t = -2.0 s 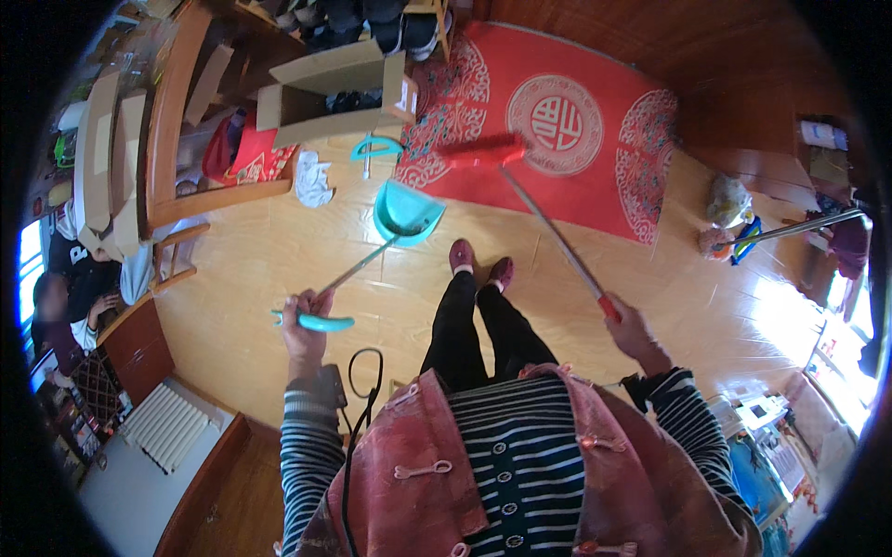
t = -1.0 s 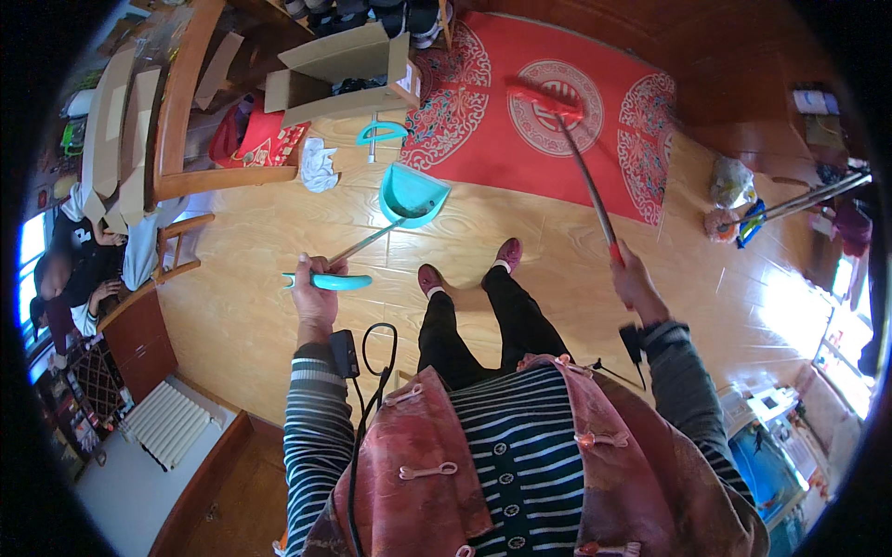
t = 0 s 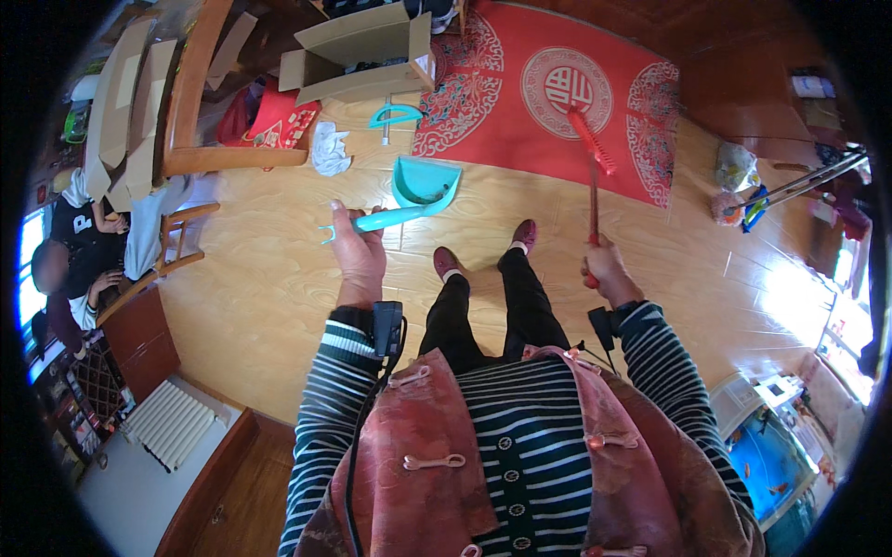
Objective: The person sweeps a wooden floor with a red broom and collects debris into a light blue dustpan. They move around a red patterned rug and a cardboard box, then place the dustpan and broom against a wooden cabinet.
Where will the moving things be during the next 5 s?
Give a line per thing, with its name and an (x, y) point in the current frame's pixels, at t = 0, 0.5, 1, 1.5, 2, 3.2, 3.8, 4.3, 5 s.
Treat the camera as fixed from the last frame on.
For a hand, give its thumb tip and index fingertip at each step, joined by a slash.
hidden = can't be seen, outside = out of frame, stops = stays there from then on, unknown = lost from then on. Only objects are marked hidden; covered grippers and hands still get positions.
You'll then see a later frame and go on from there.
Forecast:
red broom with metal handle: (590, 141) (475, 156) (459, 153) (431, 180) (533, 79) (486, 144) (554, 105) (432, 164) (419, 177)
light blue long-handled dustpan: (425, 184) (421, 183) (423, 181) (421, 194) (425, 179) (420, 180) (416, 182) (414, 189) (404, 189)
left hand: (330, 204)/(353, 214) (363, 195)/(378, 205) (358, 198)/(374, 209) (361, 195)/(378, 206) (354, 202)/(370, 212) (353, 209)/(367, 216) (352, 206)/(365, 214) (351, 203)/(364, 212) (358, 200)/(372, 208)
right hand: (585, 244)/(584, 239) (527, 291)/(526, 261) (593, 303)/(587, 270) (545, 301)/(534, 273) (575, 204)/(574, 199) (547, 286)/(547, 281) (601, 260)/(599, 250) (588, 308)/(585, 291) (566, 298)/(561, 290)

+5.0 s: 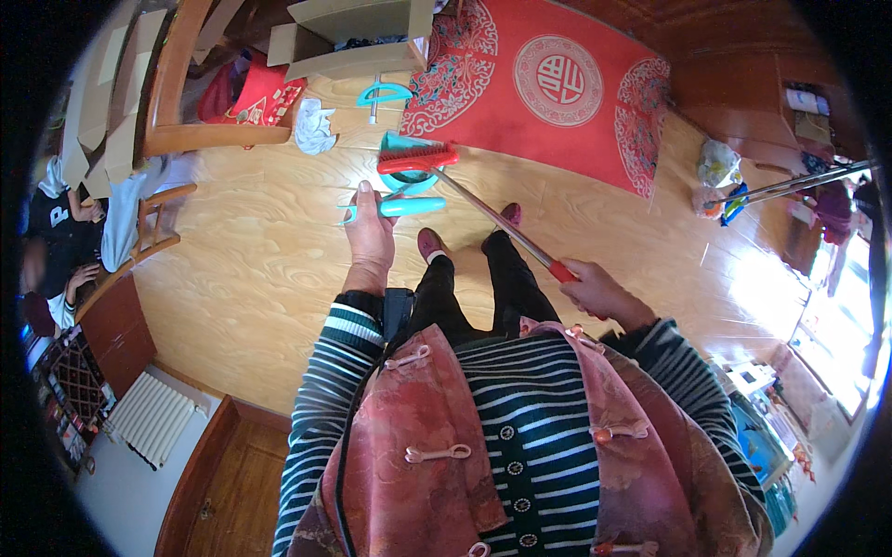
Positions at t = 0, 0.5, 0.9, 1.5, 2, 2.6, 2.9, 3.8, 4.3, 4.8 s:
red broom with metal handle: (421, 160) (506, 125) (454, 141) (457, 149) (672, 158) (537, 133) (604, 79) (473, 97) (478, 37) (412, 146)
left hand: (360, 182)/(373, 191) (359, 187)/(374, 195) (354, 184)/(367, 193) (348, 181)/(366, 190) (334, 192)/(349, 203) (335, 197)/(352, 211) (333, 200)/(351, 209) (344, 201)/(360, 208) (357, 197)/(366, 208) (360, 192)/(370, 201)
right hand: (564, 285)/(558, 277) (557, 264)/(556, 254) (579, 298)/(575, 281) (552, 301)/(546, 282) (649, 227)/(646, 232) (593, 288)/(588, 275) (654, 241)/(652, 234) (575, 239)/(573, 213) (542, 148)/(544, 125) (558, 278)/(554, 247)

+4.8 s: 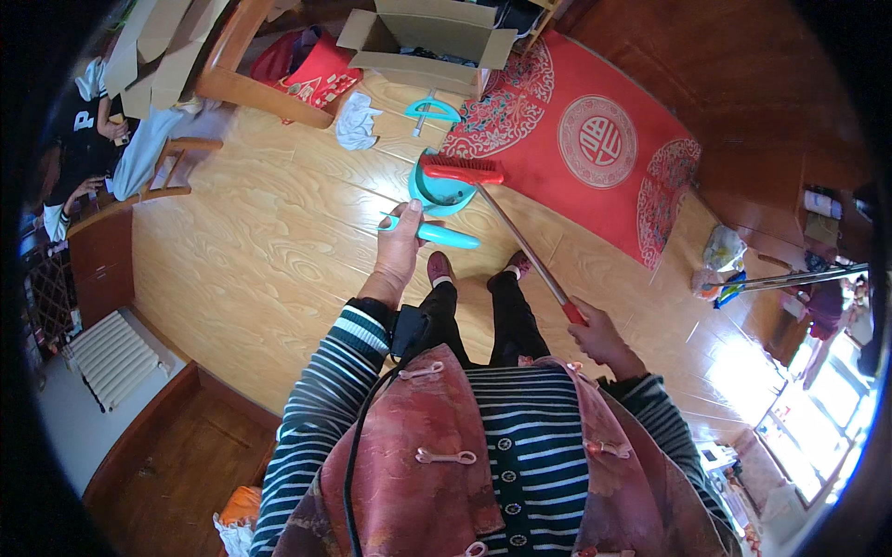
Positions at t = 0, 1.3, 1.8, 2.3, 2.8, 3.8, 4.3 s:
red broom with metal handle: (464, 171) (590, 124) (588, 103) (574, 111) (569, 116) (520, 48) (464, 47)
light blue long-handled dustpan: (440, 191) (374, 162) (366, 153) stops
open cardboard box: (425, 46) (425, 46) (425, 46) (431, 55) (429, 68) (439, 165) (439, 179)
left hand: (413, 201)/(419, 213) (259, 220)/(275, 223) (273, 178)/(242, 192) (435, 61)/(428, 79) (433, 89)/(430, 98) (446, 194)/(442, 193) (447, 209)/(445, 208)
right hand: (571, 328)/(571, 299) (608, 220)/(611, 223) (649, 204)/(651, 212) (651, 245)/(647, 258) (619, 257)/(618, 269) (603, 169)/(607, 171) (555, 147)/(557, 143)

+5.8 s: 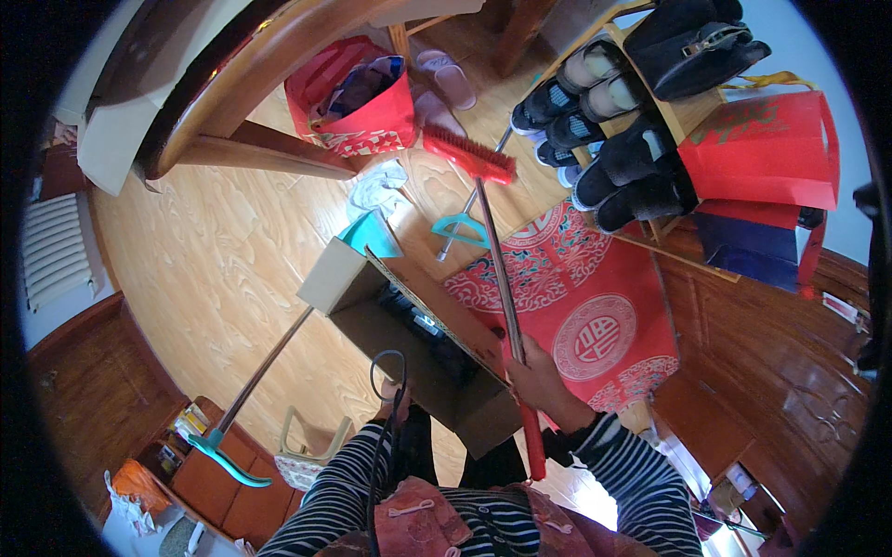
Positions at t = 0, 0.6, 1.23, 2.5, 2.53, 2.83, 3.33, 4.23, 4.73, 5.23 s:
red broom with metal handle: (471, 157) (464, 118) (525, 59) (496, 73) (496, 72) (496, 87) (459, 147) (465, 180) (494, 204) (535, 257)
open cardboard box: (411, 341) (414, 340) (401, 336) (405, 340) (406, 340) (407, 340) (407, 337) (409, 343) (409, 339) (435, 266)
metal mop pole with teal ends: (471, 201) (471, 201) (471, 201) (471, 201) (471, 201) (486, 160) (477, 182) (571, 215) stops
pink slipper: (436, 116) (430, 96) (437, 100) stops
left hand: (413, 382)/(412, 378) (416, 381)/(417, 373) (411, 375)/(411, 369) (411, 379)/(410, 369) (411, 379)/(410, 370) (411, 381)/(409, 369) (410, 375)/(411, 367) (408, 383)/(409, 374) (400, 378)/(398, 370) (412, 301)/(416, 295)
right hand: (508, 358)/(509, 339) (517, 354)/(507, 346) (479, 219)/(473, 227) (557, 42)/(560, 54) (554, 35)/(557, 53) (560, 6)/(557, 17) (577, 86)/(574, 97) (618, 217)/(605, 230) (622, 294)/(612, 302) (657, 381)/(644, 384)

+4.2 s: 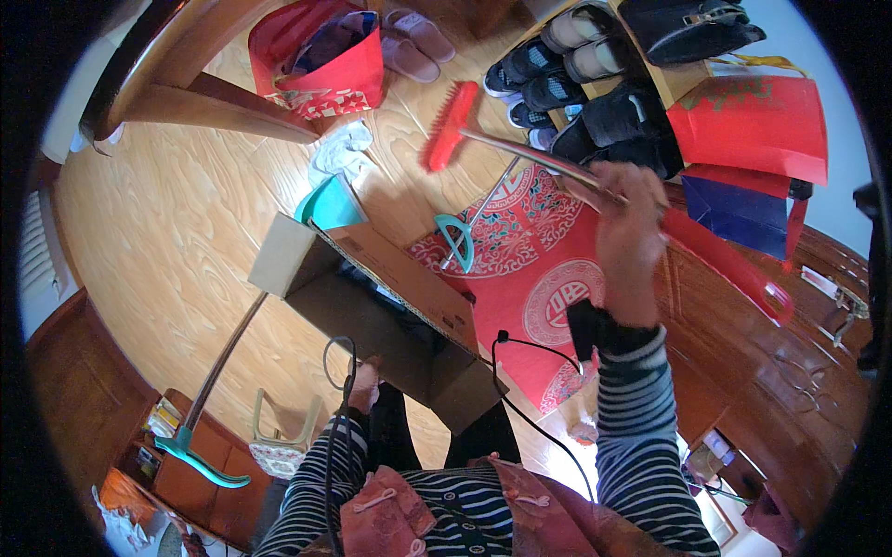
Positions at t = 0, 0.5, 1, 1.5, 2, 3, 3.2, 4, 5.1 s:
red broom with metal handle: (450, 127) (475, 158) (516, 216) (530, 212) (526, 206) (548, 276) (559, 295) (564, 289) (555, 303)
open cardboard box: (379, 313) (379, 308) (405, 228) (442, 114) (443, 82) (438, 96) stops
metal mop pole with teal ends: (498, 187) (498, 187) (498, 187) (498, 187) (498, 187) (498, 187) (546, 220) (536, 213) (405, 280)
left hand: (380, 356)/(381, 346) (372, 351)/(369, 343) (383, 267)/(386, 260) (402, 131)/(404, 127) (410, 87)/(388, 78) (459, 244)/(449, 238) (482, 232)/(470, 228) (460, 234)/(454, 227) (345, 355)/(345, 353)
right hand: (617, 172)/(603, 185) (610, 255)/(600, 263) (644, 345)/(631, 348) (648, 358)/(634, 363) (651, 363)/(632, 368) (675, 446)/(680, 442) (672, 429)/(669, 428) (687, 413)/(685, 406) (664, 415)/(657, 409)

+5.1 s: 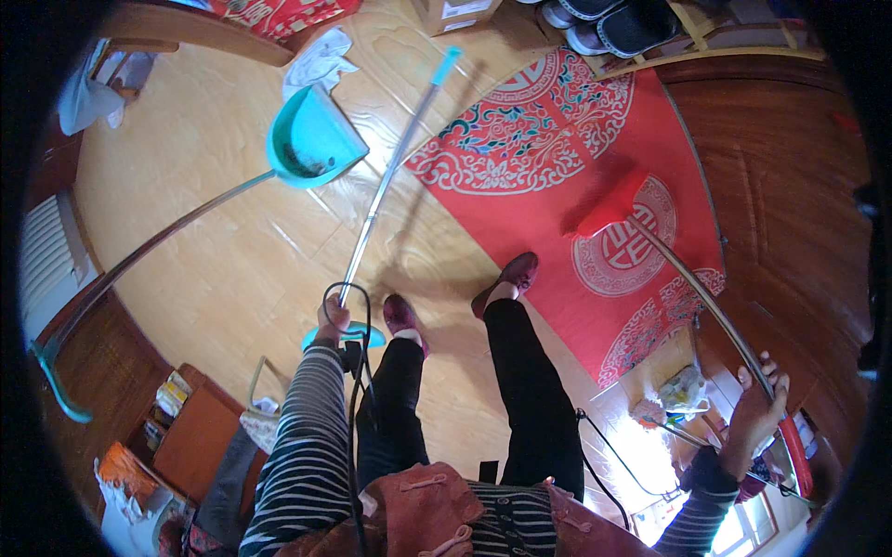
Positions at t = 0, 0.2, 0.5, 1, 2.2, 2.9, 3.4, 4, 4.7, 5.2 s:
red broom with metal handle: (612, 205) (618, 213) (629, 231) (696, 289) (627, 530) (557, 530) (582, 512) (605, 500) (620, 492) (626, 491)
metal mop pole with teal ends: (386, 181) (424, 211) (196, 467) hidden (797, 507) (734, 536) (729, 532) (734, 517) (735, 506) (733, 483)
left hand: (341, 306)/(342, 304) (350, 312)/(351, 310) (366, 278)/(367, 276) (348, 97)/(360, 69) (780, 417)/(783, 407) (731, 485)/(733, 485) (730, 492)/(730, 492) (722, 449)/(722, 449) (711, 425)/(711, 425) (724, 414)/(723, 406)
right hand: (783, 382)/(773, 372) (771, 385)/(760, 378) (745, 392)/(735, 374) (670, 437)/(679, 425) outside (525, 556)/(528, 555) (530, 552)/(534, 550) (563, 546)/(564, 545) (581, 545)/(581, 544) (589, 544)/(590, 542)

